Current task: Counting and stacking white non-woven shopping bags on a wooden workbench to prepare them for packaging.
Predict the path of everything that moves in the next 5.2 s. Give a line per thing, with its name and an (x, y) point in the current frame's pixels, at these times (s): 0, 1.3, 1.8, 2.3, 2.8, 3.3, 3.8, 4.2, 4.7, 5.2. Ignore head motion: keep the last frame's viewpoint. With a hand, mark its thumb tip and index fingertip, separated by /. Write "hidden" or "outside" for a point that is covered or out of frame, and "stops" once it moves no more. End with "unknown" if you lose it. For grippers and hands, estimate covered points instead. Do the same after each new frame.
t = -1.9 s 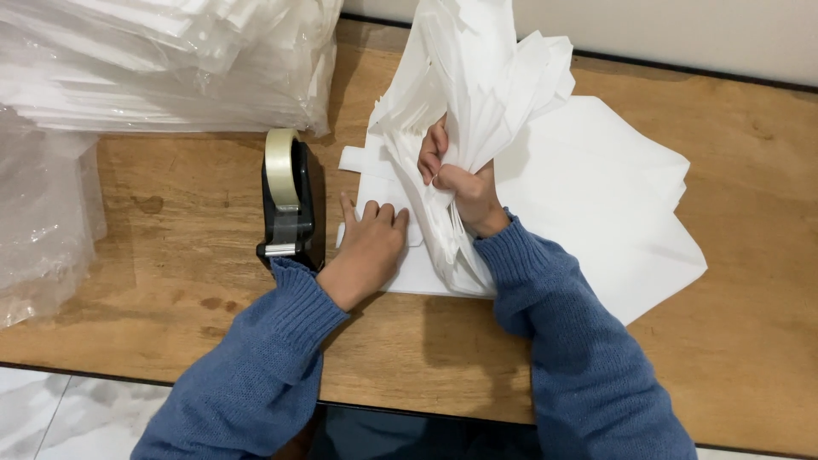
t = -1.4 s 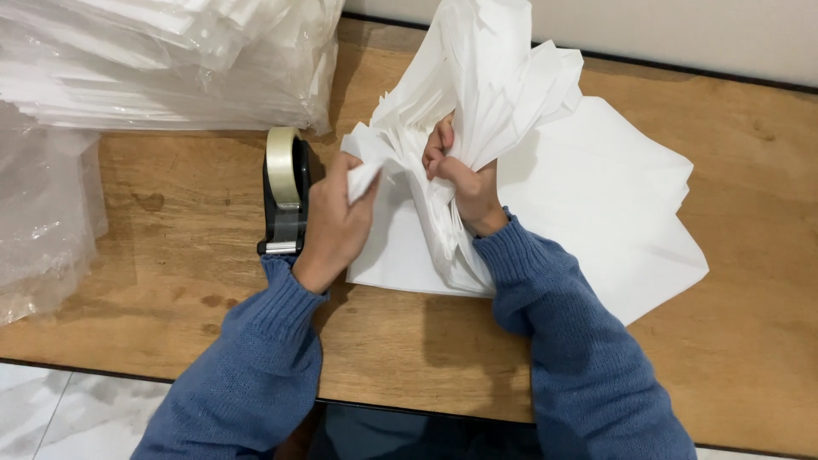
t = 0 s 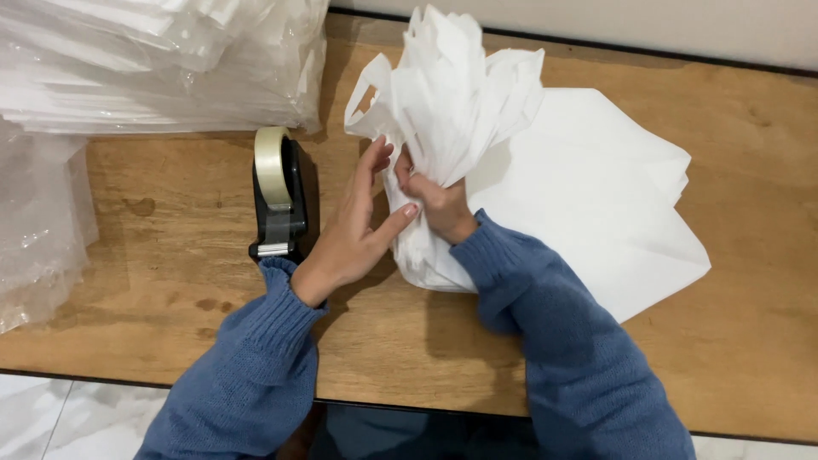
stack of white non-woven bags: (524, 185) (774, 134) (699, 109) (688, 162) (678, 210) (679, 223) (665, 222) (674, 246) (662, 284) (648, 248)
left hand: (413, 212)/(383, 138) (610, 37)/outside unknown

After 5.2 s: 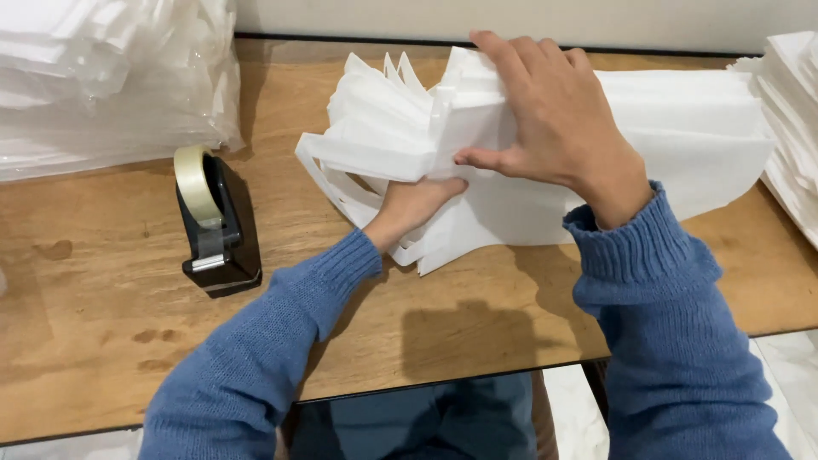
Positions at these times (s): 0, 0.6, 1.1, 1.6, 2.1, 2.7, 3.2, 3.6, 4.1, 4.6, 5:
stack of white non-woven bags: (537, 192) (512, 151) (507, 141) (495, 134) (503, 136) (526, 89) (488, 212) (472, 221) (465, 217) (477, 212) (472, 201)
left hand: (462, 183)/(459, 157) (411, 165)/(400, 145) (407, 168)/(395, 140) (403, 169)/(375, 131) (388, 197)/(378, 165) (379, 138)/(381, 121) (362, 160)/(373, 119) (355, 192)/(352, 118) (378, 305)/(355, 196) (388, 251)/(377, 195) (348, 139)/(315, 135)
right hand: (456, 166)/(482, 42) (649, 187)/(660, 131) (628, 182)/(661, 143) (603, 184)/(620, 142) (578, 198)/(587, 176) (611, 168)/(638, 140) (628, 161)/(628, 162) (649, 158)/(647, 139) (448, 248)/(454, 210) (424, 240)/(438, 186) (417, 240)/(441, 190)

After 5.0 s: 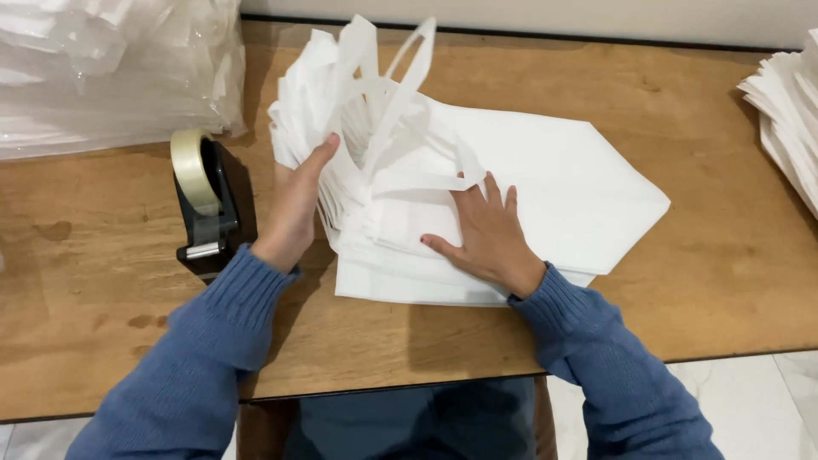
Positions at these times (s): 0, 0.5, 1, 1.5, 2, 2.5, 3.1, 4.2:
left hand: (349, 127)/(317, 123) (432, 269)/(415, 262) (377, 184)/(365, 150) (364, 167)/(346, 139) (389, 193)/(383, 180) (357, 172)/(345, 152) (372, 177)/(357, 147) (367, 211)/(363, 137)
right hand: (420, 237)/(448, 185) (426, 251)/(449, 201) (430, 244)/(446, 215) (427, 239)/(455, 177) (419, 271)/(417, 207) (446, 233)/(433, 198) (622, 175)/(604, 174) (436, 222)/(417, 195)

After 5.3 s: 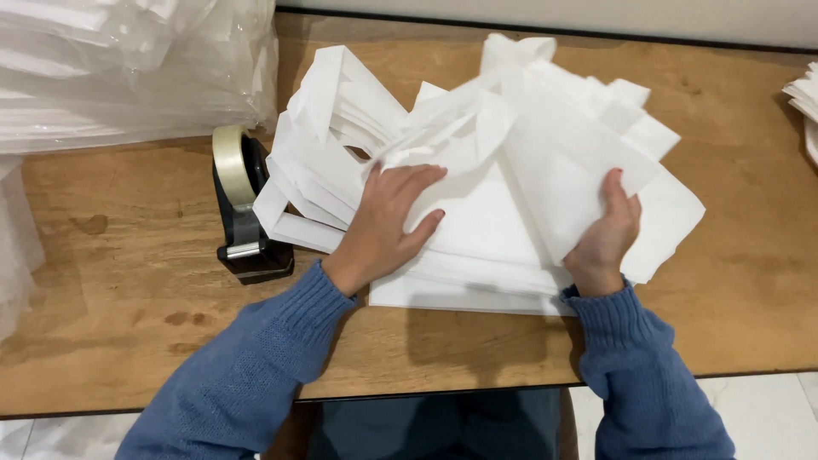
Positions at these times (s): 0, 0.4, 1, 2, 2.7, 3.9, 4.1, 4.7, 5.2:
left hand: (437, 207)/(442, 170) (426, 211)/(438, 197) (405, 196)/(413, 168) (434, 219)/(434, 204) (412, 196)/(397, 168) (425, 236)/(456, 211) (421, 230)/(452, 191) (411, 215)/(408, 171) (422, 206)/(420, 170)
right hand: (621, 169)/(614, 176) (602, 174)/(607, 159) (437, 250)/(449, 194) (655, 177)/(670, 157) (492, 220)/(484, 186) (536, 199)/(533, 169) (493, 221)/(481, 186) (450, 250)/(453, 201) (440, 249)/(460, 195)

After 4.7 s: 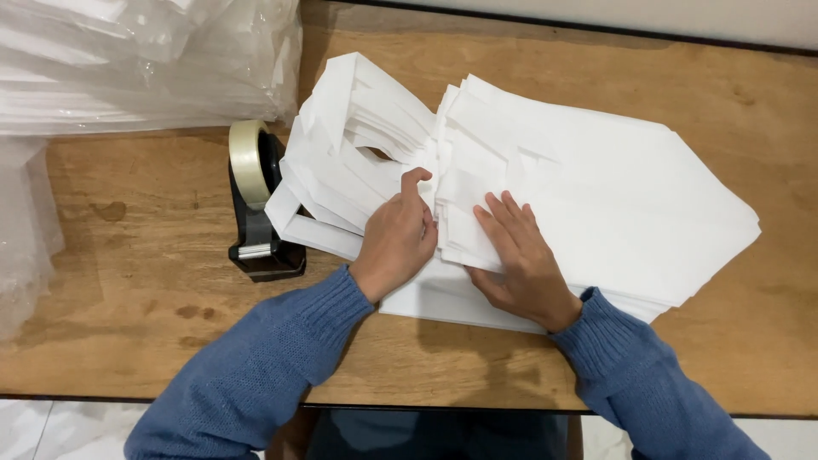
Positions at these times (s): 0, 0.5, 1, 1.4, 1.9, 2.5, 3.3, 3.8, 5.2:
left hand: (428, 223)/(427, 177) (439, 217)/(441, 180) (378, 146)/(333, 100) (359, 143)/(342, 104) (477, 257)/(486, 208) (421, 212)/(405, 209) (434, 210)/(437, 177) (356, 133)/(318, 123) (403, 216)/(396, 196)
right hand: (466, 263)/(473, 212) (456, 261)/(481, 206) (548, 214)/(539, 204) (554, 211)/(543, 206) (711, 178)/(711, 180) (497, 240)/(500, 204) (452, 257)/(488, 201) (566, 192)/(575, 172) (513, 240)/(515, 227)

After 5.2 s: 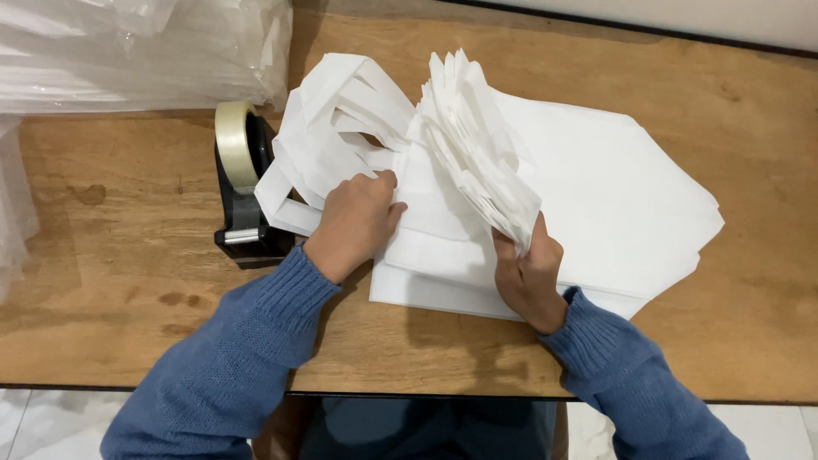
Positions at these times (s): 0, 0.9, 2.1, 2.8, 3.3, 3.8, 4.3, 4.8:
left hand: (394, 205)/(387, 185) (383, 147)/(382, 127) (387, 199)/(394, 174) (410, 201)/(409, 155) (334, 152)/(321, 96) (418, 235)/(454, 217) (387, 195)/(381, 197) (401, 188)/(406, 170)
right hand: (505, 230)/(507, 217) (503, 226)/(510, 202) (508, 232)/(521, 212) (438, 263)/(481, 207) (579, 192)/(614, 165) (621, 191)/(667, 172) (484, 242)/(500, 210) (431, 270)/(472, 210)

